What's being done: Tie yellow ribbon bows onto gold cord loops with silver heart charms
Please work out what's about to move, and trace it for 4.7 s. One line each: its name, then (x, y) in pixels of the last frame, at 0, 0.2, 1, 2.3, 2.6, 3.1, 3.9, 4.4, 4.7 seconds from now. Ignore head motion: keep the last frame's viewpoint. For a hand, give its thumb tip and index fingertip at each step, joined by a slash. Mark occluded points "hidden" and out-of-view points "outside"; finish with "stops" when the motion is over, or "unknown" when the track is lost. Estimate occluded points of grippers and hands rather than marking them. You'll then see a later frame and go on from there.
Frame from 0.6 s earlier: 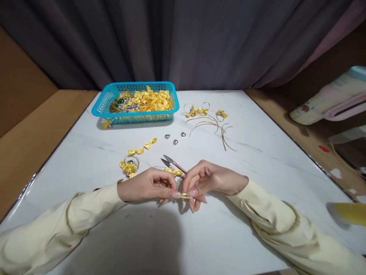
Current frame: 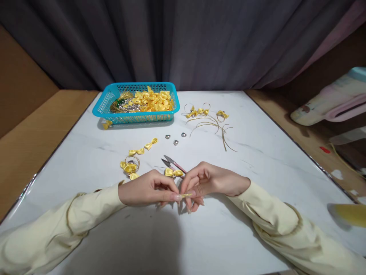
short gold cord piece: (184, 196) (184, 195) (183, 191) (181, 196) (183, 197) (183, 194) (183, 206) (182, 206) (185, 210)
left hand: (181, 198)/(177, 206) (179, 199)/(176, 205) (179, 192)/(179, 205) (179, 197)/(180, 206) (182, 195)/(174, 208) (179, 195)/(178, 206) (182, 207)/(177, 222) (179, 215)/(180, 216) (181, 209)/(176, 220)
right hand: (187, 197)/(183, 198) (187, 201)/(181, 196) (184, 195)/(182, 183) (177, 198)/(182, 202) (179, 200)/(182, 204) (184, 199)/(182, 194) (187, 214)/(192, 215) (186, 210)/(191, 216) (188, 215)/(195, 222)

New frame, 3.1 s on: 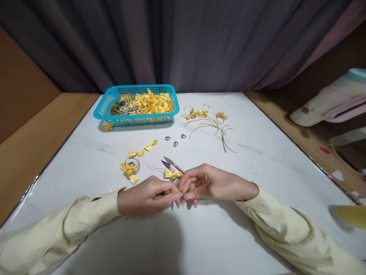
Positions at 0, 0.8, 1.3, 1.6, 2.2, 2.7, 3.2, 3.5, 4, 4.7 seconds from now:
short gold cord piece: (182, 196) (182, 207) (181, 207) (184, 211) (184, 214) (180, 213) (181, 207) (181, 210) (178, 204) hidden
left hand: (178, 196)/(177, 207) (180, 208)/(176, 223) (178, 216)/(179, 218) (180, 210)/(175, 221) (179, 213)/(178, 226) (178, 214)/(174, 226) (175, 208)/(172, 222) (175, 210)/(171, 224) (173, 205)/(170, 218) (171, 175)/(168, 174)
right hand: (182, 200)/(181, 195) (186, 215)/(191, 216) (185, 211)/(189, 218) (186, 216)/(194, 223) (191, 219)/(190, 222) (184, 214)/(182, 219) (183, 211)/(183, 215) (183, 214)/(185, 218) (185, 203)/(179, 215) (187, 180)/(182, 190)

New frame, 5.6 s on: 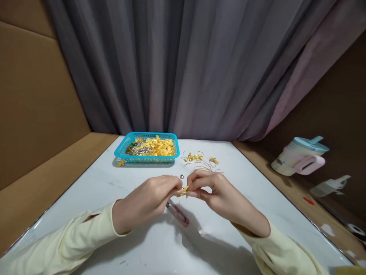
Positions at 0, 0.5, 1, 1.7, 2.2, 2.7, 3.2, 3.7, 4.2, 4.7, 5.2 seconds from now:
yellow ribbon bow with gold cord loop and heart charm: (182, 192) (189, 187) (189, 188) (189, 187) (189, 186) (189, 184) (187, 180) (184, 175) stops
left hand: (179, 188)/(178, 197) (188, 181)/(186, 192) (188, 191)/(192, 192) (191, 191)/(188, 191) (187, 185)/(189, 194) (187, 183)/(189, 192) (184, 179)/(185, 186) (180, 174)/(181, 183) (178, 173)/(179, 183) stops
right hand: (189, 192)/(187, 200) (198, 189)/(195, 198) (204, 194)/(200, 202) (202, 190)/(204, 203) (199, 191)/(203, 205) (197, 189)/(194, 199) (197, 191)/(194, 200) (183, 186)/(181, 194) (185, 188)/(179, 190) (193, 177)/(194, 183) (202, 188)/(215, 195)

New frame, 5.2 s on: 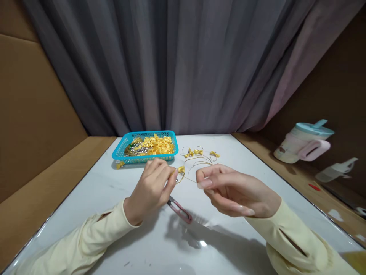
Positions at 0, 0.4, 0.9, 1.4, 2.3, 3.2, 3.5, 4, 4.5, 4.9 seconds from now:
yellow ribbon bow with gold cord loop and heart charm: (180, 172) (180, 173) (179, 173) (181, 177) (188, 186) (189, 191) (185, 188) (181, 182) (180, 175) (178, 172)
left hand: (175, 172)/(176, 179) (175, 173)/(176, 180) (175, 171)/(175, 181) (177, 176)/(179, 185) (182, 187)/(183, 196) (182, 192)/(185, 199) (179, 185)/(185, 189) (176, 181)/(180, 188) (174, 175)/(176, 182) (172, 173)/(174, 179)
right hand: (200, 184)/(213, 191) (196, 179)/(194, 178) (182, 192)/(176, 188) (199, 173)/(197, 180) (214, 174)/(202, 186) (194, 182)/(190, 189) (187, 180)/(182, 192) (194, 193)/(174, 168) (203, 177)/(190, 169) (179, 185)/(171, 189)

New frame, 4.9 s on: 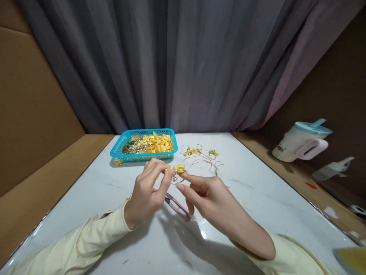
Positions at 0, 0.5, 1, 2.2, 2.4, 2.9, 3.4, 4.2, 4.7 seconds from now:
yellow ribbon bow with gold cord loop and heart charm: (177, 170) (176, 168) (171, 163) (172, 166) (173, 166) (172, 164) (170, 160) (171, 164) (171, 165)
left hand: (171, 171)/(173, 177) (170, 171)/(172, 177) (167, 165)/(168, 171) (167, 166)/(168, 172) (167, 166)/(168, 174) (168, 162)/(166, 172) (163, 158)/(164, 170) (164, 164)/(165, 174) (165, 163)/(166, 174)
right hand: (178, 184)/(170, 187) (173, 186)/(177, 199) (178, 206)/(178, 220) (176, 189)/(171, 178) (168, 199)/(165, 190) (164, 197)/(160, 193) (184, 178)/(178, 178) stops

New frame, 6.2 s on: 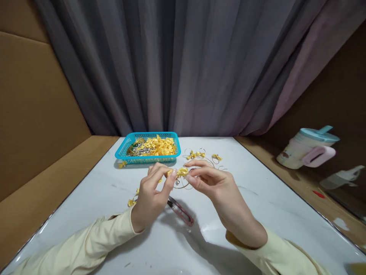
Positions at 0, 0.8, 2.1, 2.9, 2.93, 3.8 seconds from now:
left hand: (173, 173)/(174, 183) (178, 178)/(180, 188) (177, 175)/(178, 182) (179, 175)/(178, 183) (179, 175)/(179, 183) (175, 171)/(175, 178)
right hand: (187, 176)/(188, 179) (187, 175)/(188, 175) (189, 174)/(195, 163) (189, 173)/(195, 160) (189, 173)/(196, 160) (183, 182)/(182, 181)

